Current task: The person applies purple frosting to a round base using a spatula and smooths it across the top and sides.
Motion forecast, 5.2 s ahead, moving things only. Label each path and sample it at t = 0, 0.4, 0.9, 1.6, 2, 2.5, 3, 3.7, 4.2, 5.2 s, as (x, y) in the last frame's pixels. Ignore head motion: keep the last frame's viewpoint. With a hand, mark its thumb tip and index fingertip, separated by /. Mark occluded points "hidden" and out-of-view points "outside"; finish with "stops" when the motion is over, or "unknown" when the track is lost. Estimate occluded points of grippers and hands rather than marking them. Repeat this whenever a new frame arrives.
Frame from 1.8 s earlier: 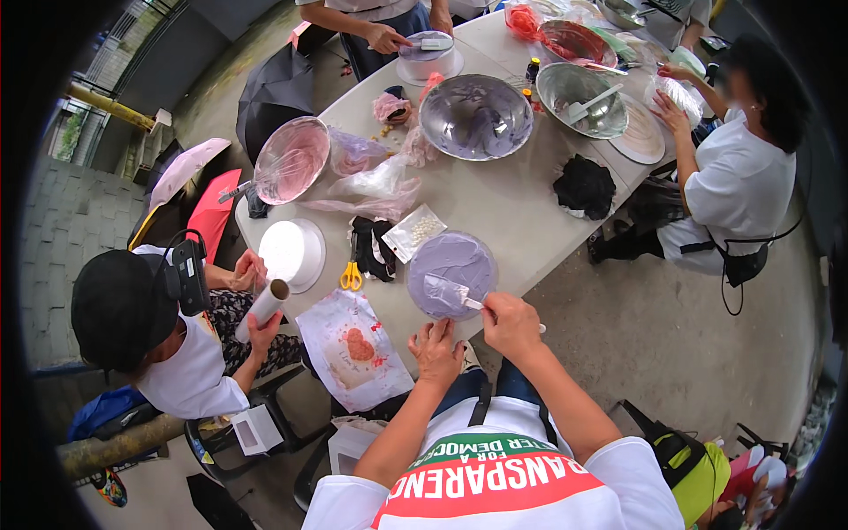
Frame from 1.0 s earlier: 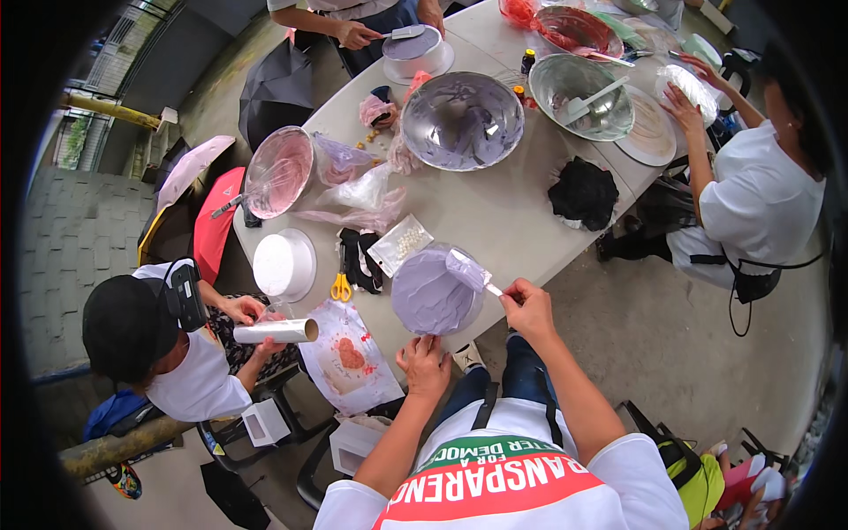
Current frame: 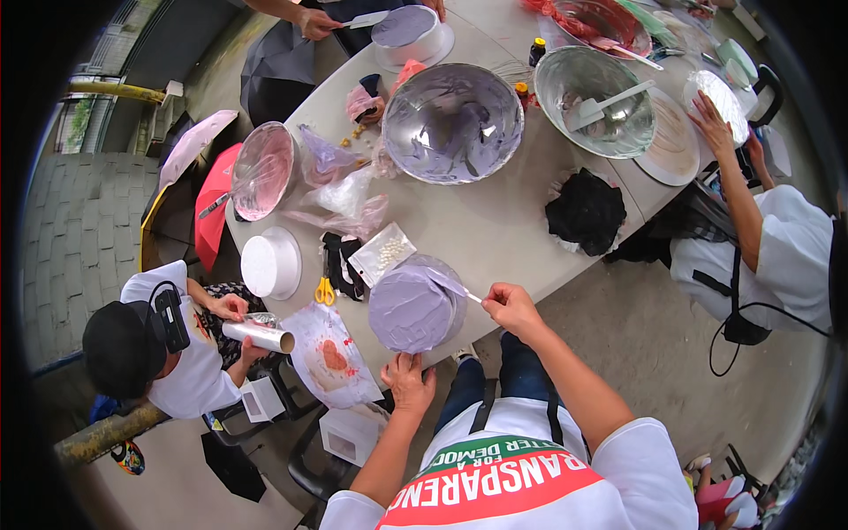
white spatula with purple frosting: (472, 297) (474, 293) (482, 346) (469, 348) (436, 325) (470, 332) (466, 355) (491, 334) (466, 284) (471, 324)
left hand: (432, 372)/(419, 355) (434, 373)/(420, 360) (432, 372)/(420, 357) (416, 365)/(406, 341) (414, 362)/(405, 337) (411, 363)/(403, 337) (408, 363)/(400, 338) (401, 347)/(396, 342) (406, 354)/(399, 346) (443, 358)/(438, 345)
right hand: (484, 304)/(488, 309) (486, 302)/(490, 307) (494, 357)/(497, 363) (475, 362)/(479, 367) (446, 335)/(449, 336) (474, 341)/(478, 347) (473, 367)/(472, 372) (496, 343)/(497, 350) (480, 290)/(484, 294) (474, 331)/(473, 337)

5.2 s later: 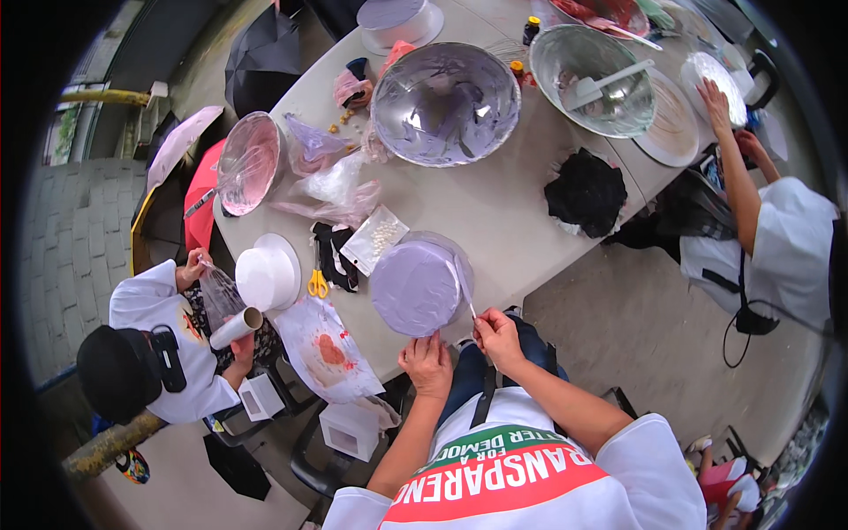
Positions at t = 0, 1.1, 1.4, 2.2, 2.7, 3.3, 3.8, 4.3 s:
white spatula with purple frosting: (472, 310) (414, 313) (424, 287) (420, 307) (467, 314) (484, 312) (452, 318) (421, 304)
right hand: (475, 317)/(474, 323) (434, 323)/(430, 317) (439, 298)/(438, 289) (440, 319)/(437, 311) (480, 327)/(479, 319) (496, 327)/(496, 318) (470, 331)/(468, 324) (442, 317)/(440, 310)

